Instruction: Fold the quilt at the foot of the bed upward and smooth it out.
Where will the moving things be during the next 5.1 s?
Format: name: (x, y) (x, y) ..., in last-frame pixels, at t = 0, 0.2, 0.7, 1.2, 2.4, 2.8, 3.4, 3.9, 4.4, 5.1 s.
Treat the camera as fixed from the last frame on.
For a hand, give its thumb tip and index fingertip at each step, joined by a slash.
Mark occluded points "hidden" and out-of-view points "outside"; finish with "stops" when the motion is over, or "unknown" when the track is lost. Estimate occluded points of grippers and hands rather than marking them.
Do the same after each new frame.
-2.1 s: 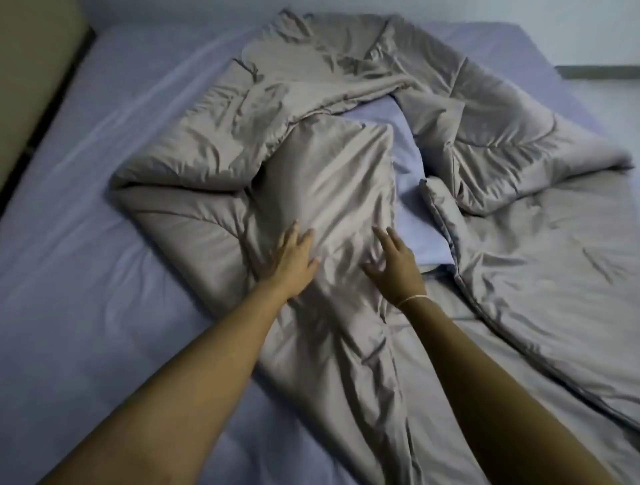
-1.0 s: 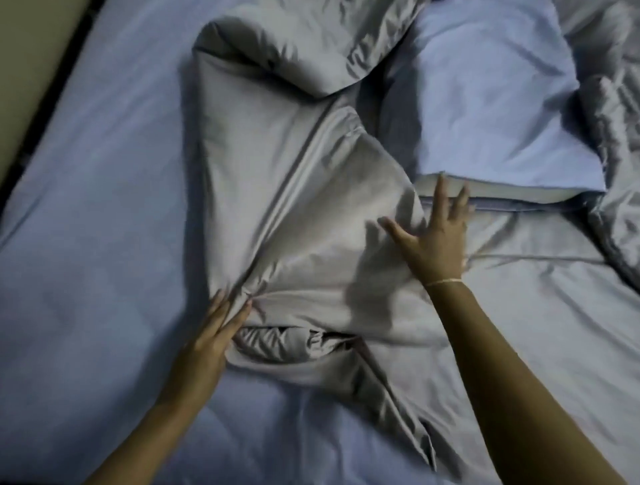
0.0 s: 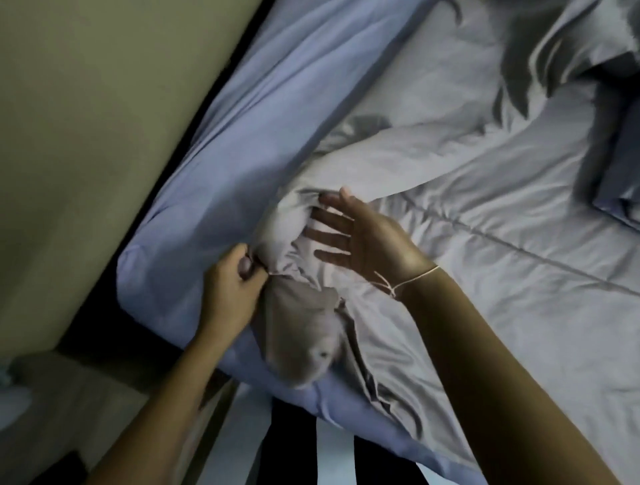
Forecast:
grey satin quilt: (480, 240) (424, 237) (307, 240) (291, 214) (297, 224) (310, 229) (307, 234) (328, 242) (323, 248) (402, 253)
left hand: (264, 267)/(253, 266) (202, 258)/(208, 258) (128, 263)/(120, 234) (197, 283)/(180, 256) (168, 276)/(156, 251) (146, 331)/(160, 291) (204, 260)/(208, 227) (167, 260)/(160, 229) (219, 233)/(210, 205) (229, 346)/(207, 318)
right hand: (340, 192)/(317, 199) (321, 196)/(317, 195) (259, 111)/(308, 86) (215, 198)/(219, 161) (229, 302)/(244, 263) (240, 352)/(228, 322) (266, 271)/(271, 247) (219, 347)/(215, 312) (310, 294)/(314, 263) (296, 411)/(285, 370)

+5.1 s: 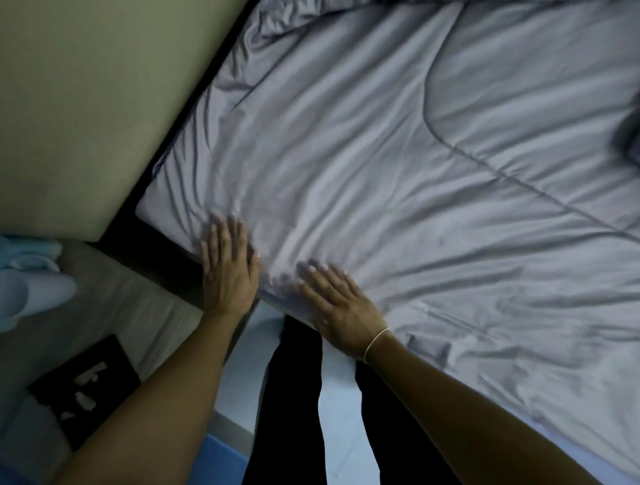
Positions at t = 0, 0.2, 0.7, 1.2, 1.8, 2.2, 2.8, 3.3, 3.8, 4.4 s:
grey satin quilt: (430, 180) (491, 162) (491, 162) (491, 162) (491, 162) (491, 162) outside (617, 298) outside outside
left hand: (257, 251)/(237, 225) (305, 248)/(281, 212) (513, 288)/(535, 199) outside outside outside outside outside outside outside
right hand: (313, 314)/(305, 279) (385, 300)/(382, 261) outside outside unknown

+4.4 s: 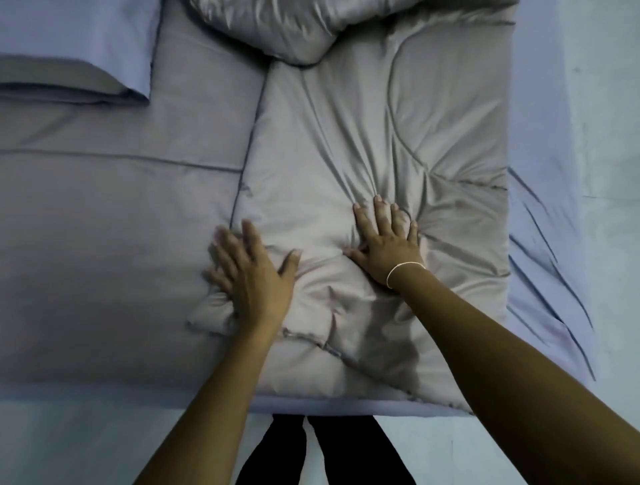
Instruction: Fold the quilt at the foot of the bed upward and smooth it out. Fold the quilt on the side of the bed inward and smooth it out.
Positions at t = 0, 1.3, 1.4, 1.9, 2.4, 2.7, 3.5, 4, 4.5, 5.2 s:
grey satin quilt: (280, 210) (467, 246) (485, 244) (486, 203) (479, 208) (467, 216) (300, 114) stops
left hand: (294, 252)/(247, 227) (593, 345)/(608, 328) (553, 304)/(544, 283) (604, 175)/(569, 149) (550, 283)/(550, 251) (525, 332)/(531, 297) outside outside outside outside
right hand: (345, 248)/(359, 203) outside (607, 343)/outside (634, 306)/(635, 290) (600, 315)/(616, 297) (584, 329)/(594, 312) outside outside outside outside

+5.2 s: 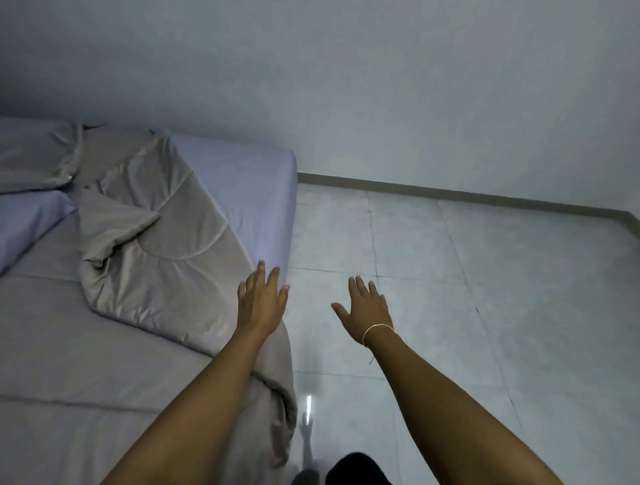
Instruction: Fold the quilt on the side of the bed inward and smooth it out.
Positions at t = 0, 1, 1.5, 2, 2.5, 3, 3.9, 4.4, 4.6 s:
grey satin quilt: (130, 320) (130, 320) (130, 320) (106, 298) (151, 295) (136, 299) (224, 243) (226, 228) (225, 228)
left hand: (284, 285)/(275, 268) (188, 192)/(171, 190) (165, 197)/(145, 199) (142, 205)/(107, 211) (139, 228)/(124, 228) (193, 224)/(183, 220) (278, 164)/(272, 167) (279, 164)/(267, 169) (280, 169)/(266, 173)
right hand: (336, 301)/(353, 276) (226, 181)/(218, 170) (194, 171)/(182, 163) (171, 204)/(158, 197) (175, 211)/(161, 204) (170, 185)/(156, 174) (283, 157)/(278, 163) (295, 148)/(293, 150) (290, 154)/(280, 148)

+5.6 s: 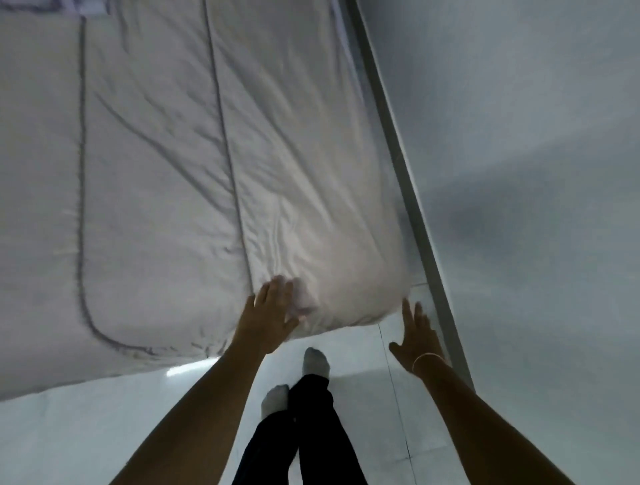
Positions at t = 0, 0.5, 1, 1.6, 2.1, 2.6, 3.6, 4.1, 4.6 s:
grey satin quilt: (190, 180) (190, 180) (190, 180) (190, 180) (190, 180) (190, 180) (190, 180) (190, 180) outside
left hand: (300, 313)/(280, 295) (334, 247)/(322, 205) (440, 136)/(417, 110) (474, 29)/(444, 9) outside outside outside outside outside
right hand: (388, 340)/(408, 295) (405, 271)/(430, 221) (516, 150)/(525, 115) (533, 40)/(530, 11) outside outside outside outside outside

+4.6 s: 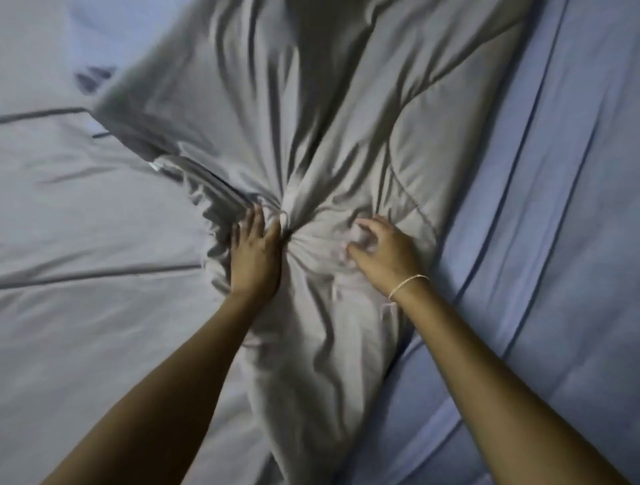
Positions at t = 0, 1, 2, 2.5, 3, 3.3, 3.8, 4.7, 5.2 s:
grey satin quilt: (240, 230) (283, 250) (416, 194) (440, 217) (446, 231) (454, 234) (453, 228) (462, 240) (454, 242)
left hand: (279, 236)/(277, 215) (351, 227)/(338, 202) outside/(626, 257) (607, 325)/(592, 277) outside outside outside outside outside
right hand: (346, 243)/(357, 215) (396, 238)/(389, 224) outside outside outside outside outside outside outside

